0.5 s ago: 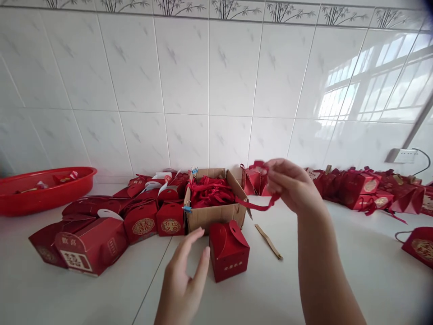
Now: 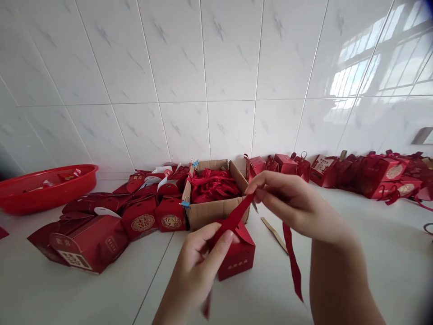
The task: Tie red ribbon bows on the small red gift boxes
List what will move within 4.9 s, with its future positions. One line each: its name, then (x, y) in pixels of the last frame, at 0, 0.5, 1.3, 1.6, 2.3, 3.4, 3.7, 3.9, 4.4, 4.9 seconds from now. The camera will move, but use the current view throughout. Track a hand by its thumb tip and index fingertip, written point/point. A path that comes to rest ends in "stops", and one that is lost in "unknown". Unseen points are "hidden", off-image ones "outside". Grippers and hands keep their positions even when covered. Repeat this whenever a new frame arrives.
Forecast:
small red gift box: (235, 253) (235, 253) (235, 253) (242, 246) (248, 248) (248, 253) (242, 250) stops
red satin ribbon: (242, 208) (236, 203) (259, 232) (267, 236) (267, 241) (265, 235) (264, 241) (259, 236) (263, 210) (290, 196)
left hand: (234, 230)/(234, 245) (193, 217)/(190, 248) (233, 220)/(234, 230) (232, 230)/(233, 225) (241, 238)/(244, 228) (235, 224)/(239, 232) (226, 214)/(230, 219) (231, 219)/(232, 215) (239, 235)/(236, 219) (239, 234)/(235, 219)
right hand: (258, 197)/(249, 198) (267, 184)/(268, 185) (248, 217)/(257, 223) (261, 215)/(273, 214) (255, 218)/(266, 211) (241, 218)/(237, 220) (238, 223)/(239, 226) (241, 205)/(243, 210) (286, 159)/(285, 165) (332, 144)/(329, 149)

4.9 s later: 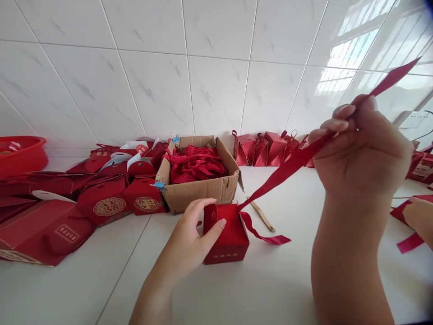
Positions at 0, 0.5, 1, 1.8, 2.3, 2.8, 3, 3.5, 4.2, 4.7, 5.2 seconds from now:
red satin ribbon: (281, 176) (244, 236) (240, 230) (233, 232) (203, 215) (195, 220) (223, 218) (248, 225) (238, 212) (239, 207) (235, 216)
left hand: (221, 218)/(218, 202) (201, 205)/(205, 201) (204, 202)/(207, 203) (208, 204)/(204, 213) (148, 198)/(158, 200) (102, 202)/(143, 198) (189, 206)/(194, 207) (207, 216)/(203, 226) (210, 215)/(198, 232) (207, 214)/(196, 230) (210, 217)/(198, 232)
right hand: (351, 106)/(347, 113) (222, 205)/(231, 211) (220, 209)/(233, 208) (215, 204)/(227, 210) (221, 202)/(218, 209) (242, 213)/(246, 216) (246, 225)/(249, 218) (244, 222)/(246, 221) (240, 217)/(248, 220) (236, 215)/(240, 212) (238, 216)/(252, 219)

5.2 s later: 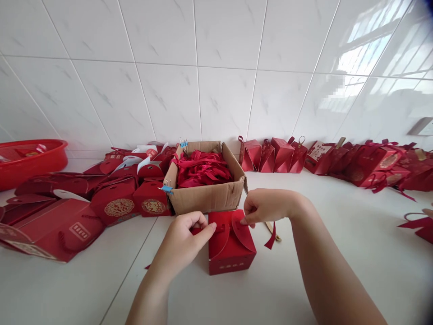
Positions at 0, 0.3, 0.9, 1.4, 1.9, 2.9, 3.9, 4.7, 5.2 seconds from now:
small red gift box: (231, 243) (229, 242) (242, 249) stops
red satin ribbon: (239, 222) (243, 215) (242, 219) (239, 226) (241, 228) (241, 211) (245, 204) (251, 203) (267, 207)
left hand: (214, 222)/(202, 236) (213, 217)/(199, 234) (204, 208)/(197, 215) (144, 231)/(155, 232) unknown
right hand: (243, 222)/(258, 226) (252, 213)/(273, 210) (274, 203)/(276, 193) (302, 188)/(299, 190) (318, 185)/(313, 183) (271, 152)/(274, 161) (279, 138)/(283, 147) (292, 131)/(289, 145) (301, 131)/(299, 144)

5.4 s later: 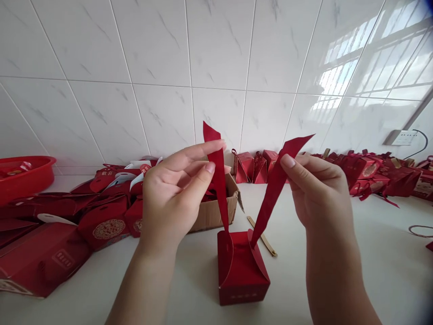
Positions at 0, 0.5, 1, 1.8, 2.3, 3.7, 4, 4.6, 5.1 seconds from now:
red satin ribbon: (258, 232) (259, 230) (260, 231) (257, 183) (248, 197) (240, 189) (246, 185) (243, 241) (241, 247)
left hand: (217, 164)/(222, 145) (223, 168)/(224, 141) (234, 175)/(231, 143) (249, 179)/(239, 178) (237, 195)/(247, 183) (238, 190)/(234, 175) (231, 187)/(227, 174) (174, 248)/(169, 247) (174, 268)/(169, 271)
right hand: (283, 160)/(283, 171) (282, 158)/(281, 172) (272, 159)/(270, 171) (253, 176)/(247, 194) (256, 195)/(250, 199) (254, 190)/(245, 191) (272, 175)/(267, 184) (310, 242)/(307, 251) (315, 261)/(317, 274)

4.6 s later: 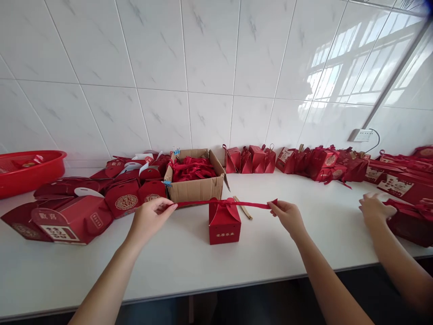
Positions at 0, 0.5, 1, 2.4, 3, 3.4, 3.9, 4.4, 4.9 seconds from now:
left hand: (178, 205)/(174, 207) (178, 220)/(174, 225) (181, 225)/(177, 230) (212, 211)/(209, 207) (216, 213)/(212, 217) (216, 213)/(214, 221) (207, 205)/(190, 216) (212, 203)/(204, 204) (226, 208)/(220, 210)
right hand: (268, 202)/(268, 210) (273, 216)/(275, 225) (275, 216)/(273, 219) (236, 209)/(235, 200) (232, 213)/(232, 201) (236, 205)/(241, 210) (242, 203)/(248, 208) (238, 203)/(246, 210) (239, 207)/(245, 215)

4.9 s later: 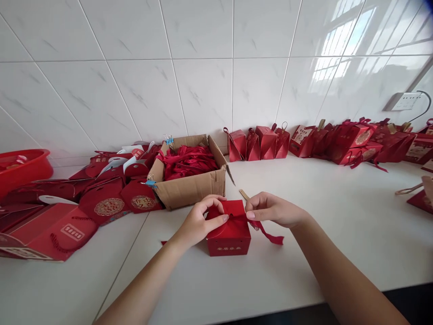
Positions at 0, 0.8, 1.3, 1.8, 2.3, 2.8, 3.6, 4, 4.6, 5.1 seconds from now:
small red gift box: (229, 230) (234, 235) (233, 239) (228, 235) (231, 239) (228, 235) stops
red satin ribbon: (233, 217) (241, 200) (244, 203) (231, 204) (239, 209) (229, 203) (226, 206) (226, 204) (223, 211) (228, 207)
left hand: (229, 215)/(221, 217) (242, 216)/(240, 206) (239, 214)/(242, 226) (231, 211)/(232, 212) (241, 221)/(238, 217) (231, 203)/(232, 202) (227, 205)/(228, 201) (227, 205)/(226, 205) (230, 222)/(225, 195) (225, 219)/(222, 196)
right hand: (247, 216)/(255, 225) (251, 196)/(253, 193) (276, 155)/(272, 159) (239, 205)/(228, 199) (249, 196)/(238, 195) (242, 207)/(234, 205) (236, 213)/(232, 216) (229, 216)/(229, 217) (233, 215)/(226, 217) (230, 211)/(229, 217)

